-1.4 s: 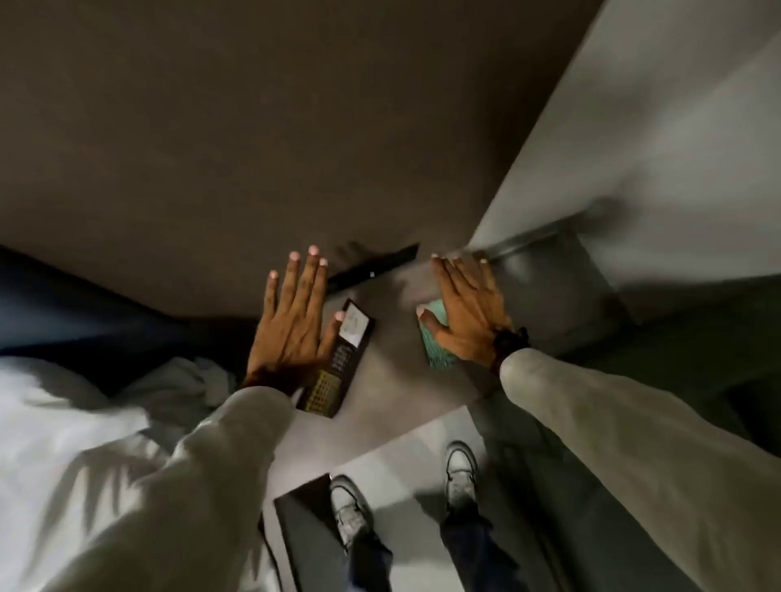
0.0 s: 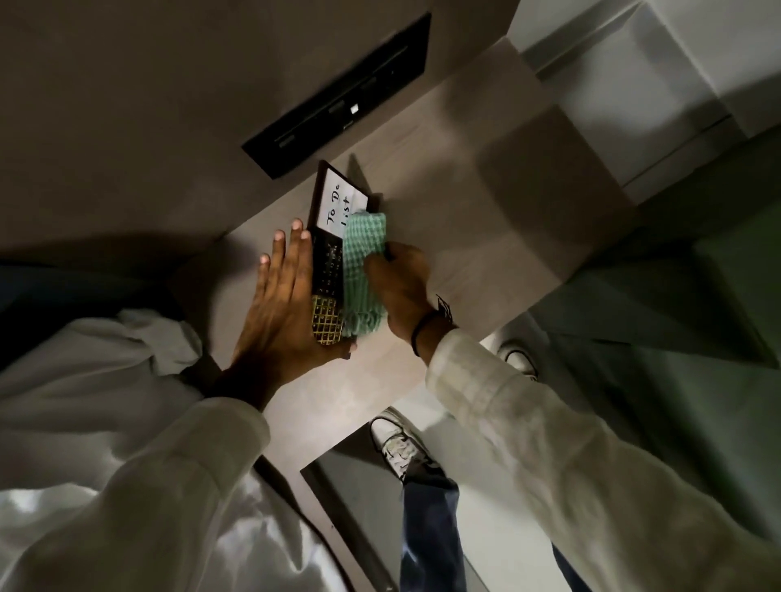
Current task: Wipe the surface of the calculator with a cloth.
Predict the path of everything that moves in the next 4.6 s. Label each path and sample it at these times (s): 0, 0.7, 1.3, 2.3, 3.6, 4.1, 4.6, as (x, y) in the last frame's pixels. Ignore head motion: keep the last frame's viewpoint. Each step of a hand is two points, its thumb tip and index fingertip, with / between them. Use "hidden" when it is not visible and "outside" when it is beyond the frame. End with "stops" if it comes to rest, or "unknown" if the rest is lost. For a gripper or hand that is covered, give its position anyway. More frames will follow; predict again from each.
green checkered cloth: (362, 271) (347, 277) (355, 272) (353, 289) (349, 269) (330, 276) (348, 288)
left hand: (359, 348)/(301, 232) (356, 342)/(297, 234) (357, 340)/(296, 234) (355, 342)/(292, 232) (361, 331)/(289, 232) (359, 338)/(292, 232) (365, 332)/(290, 232)
right hand: (376, 268)/(367, 271) (343, 268)/(340, 262) (356, 265)/(351, 263) (351, 280)/(348, 277) (347, 253)/(353, 248) (321, 265)/(329, 258) (342, 274)/(343, 273)

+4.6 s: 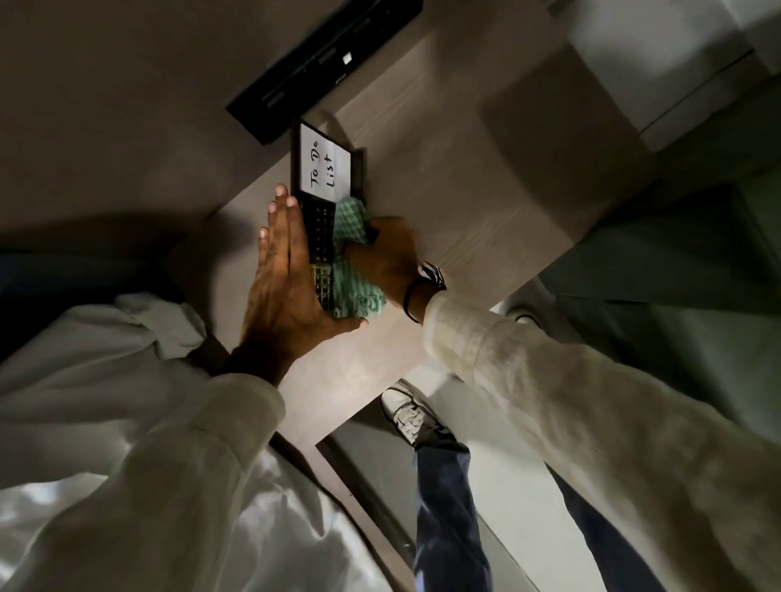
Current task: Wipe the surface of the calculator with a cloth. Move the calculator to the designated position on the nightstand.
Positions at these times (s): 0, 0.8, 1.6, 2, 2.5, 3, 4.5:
dark calculator-like desk calendar with To Do List note: (323, 225) (321, 219) (330, 216) (329, 213) (319, 226) (317, 226) (298, 212)
green checkered cloth: (354, 259) (330, 227) (449, 177) (484, 163) (463, 183) stops
left hand: (374, 305)/(287, 202) (367, 305)/(285, 201) (367, 308)/(285, 191) (366, 310)/(278, 190) (261, 300)/(306, 313) (180, 234)/(241, 240) (221, 234)/(175, 239)
right hand: (346, 245)/(347, 243) (327, 213)/(328, 213) (458, 175)/(440, 167) (460, 128)/(461, 122) (285, 116)/(312, 164) (374, 127)/(382, 161) (381, 93)/(376, 111)

